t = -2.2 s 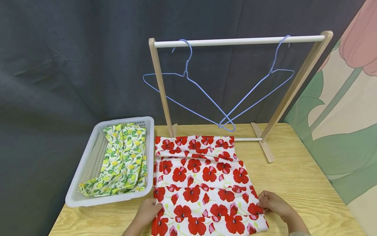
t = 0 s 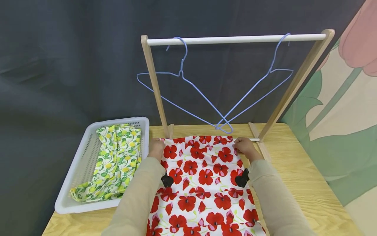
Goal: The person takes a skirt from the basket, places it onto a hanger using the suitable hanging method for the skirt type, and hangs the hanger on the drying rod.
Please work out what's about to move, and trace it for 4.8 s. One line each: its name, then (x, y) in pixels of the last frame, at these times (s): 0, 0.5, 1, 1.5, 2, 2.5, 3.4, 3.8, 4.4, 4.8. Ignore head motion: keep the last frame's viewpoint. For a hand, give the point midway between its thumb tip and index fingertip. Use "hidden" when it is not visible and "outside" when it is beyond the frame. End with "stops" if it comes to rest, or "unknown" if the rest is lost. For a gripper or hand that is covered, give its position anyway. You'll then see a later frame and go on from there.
blue wire hanger: (262, 86) (262, 86) (262, 86) (262, 86) (262, 86) (262, 86) (262, 86) (262, 84) (262, 83) (270, 86)
right hand: (237, 145) (237, 139) (236, 142) (236, 147) (243, 131) (235, 115) (234, 104) (239, 102) (236, 104) (243, 101)

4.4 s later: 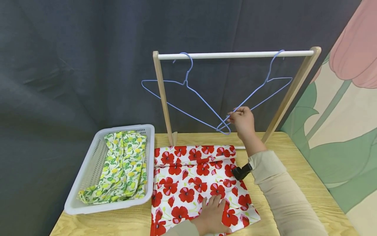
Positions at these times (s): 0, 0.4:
blue wire hanger: (260, 93) (267, 96)

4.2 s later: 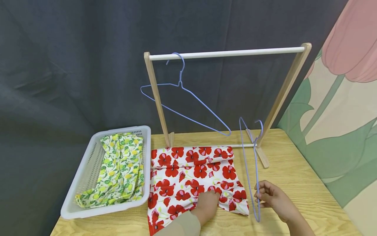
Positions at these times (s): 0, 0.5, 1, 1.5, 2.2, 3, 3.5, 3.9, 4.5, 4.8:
white skirt with red flowers: (195, 184) (194, 183) (193, 182) (191, 181) (187, 178) (185, 176) (186, 178) (190, 180) stops
blue wire hanger: (253, 162) (251, 167) (250, 171) (247, 174) (245, 175) (242, 177) (238, 178) stops
left hand: (219, 200) (218, 198) (218, 193) (215, 188) (208, 180) (203, 178) (207, 182) (213, 188) (216, 192) (216, 192)
right hand: (259, 192) (258, 201) (261, 206) (259, 208) (257, 211) (252, 213) (246, 215) (245, 216) stops

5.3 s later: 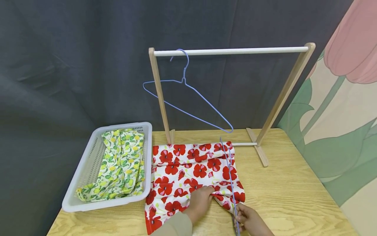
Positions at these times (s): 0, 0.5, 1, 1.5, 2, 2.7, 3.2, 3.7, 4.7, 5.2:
white skirt with red flowers: (194, 180) (195, 181) (195, 181) (195, 182) (195, 183) (196, 185) (198, 188) (198, 188) (198, 188) (199, 191)
blue wire hanger: (230, 176) (226, 175) (222, 175) (218, 175) (214, 176) (206, 180) (204, 182) (201, 183) stops
left hand: (217, 194) (220, 195) (220, 195) (220, 196) (219, 200) (215, 202) (210, 196) (207, 183) (204, 178) (204, 177)
right hand: (239, 217) (235, 217) (232, 216) (228, 216) (224, 217) (219, 217) (217, 218) (216, 218) (248, 192) (243, 186)

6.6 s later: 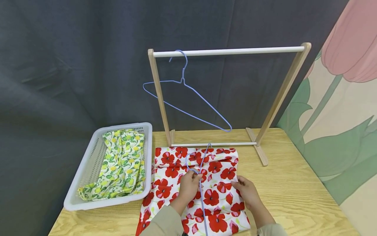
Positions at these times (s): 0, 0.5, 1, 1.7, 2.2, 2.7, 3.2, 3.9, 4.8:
blue wire hanger: (201, 183) (200, 182) (198, 183) (194, 182) (193, 181) (192, 180) (193, 177) (194, 174) (196, 170)
left hand: (206, 175) (205, 175) (202, 174) (198, 172) (197, 171) (197, 169) (198, 167) (199, 163) (201, 159)
right hand: (236, 180) (235, 178) (236, 179) (241, 182) (244, 189) (247, 196) (249, 196) (236, 199) (215, 204)

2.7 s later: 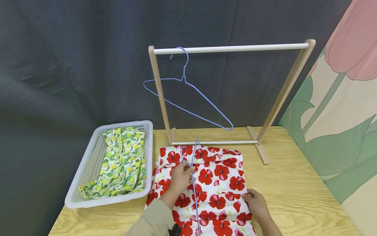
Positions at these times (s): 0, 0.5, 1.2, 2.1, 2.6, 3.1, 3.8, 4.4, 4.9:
blue wire hanger: (193, 178) (194, 176) (195, 172) (197, 169) (198, 168) (199, 168) (202, 166) (213, 166) (223, 164)
left hand: (198, 168) (199, 165) (200, 162) (202, 157) (204, 156) (204, 155) (207, 154) (201, 158) (186, 159)
right hand: (247, 194) (250, 195) (237, 198) (216, 202) (207, 206) (205, 208) (209, 210) (219, 211) (231, 206)

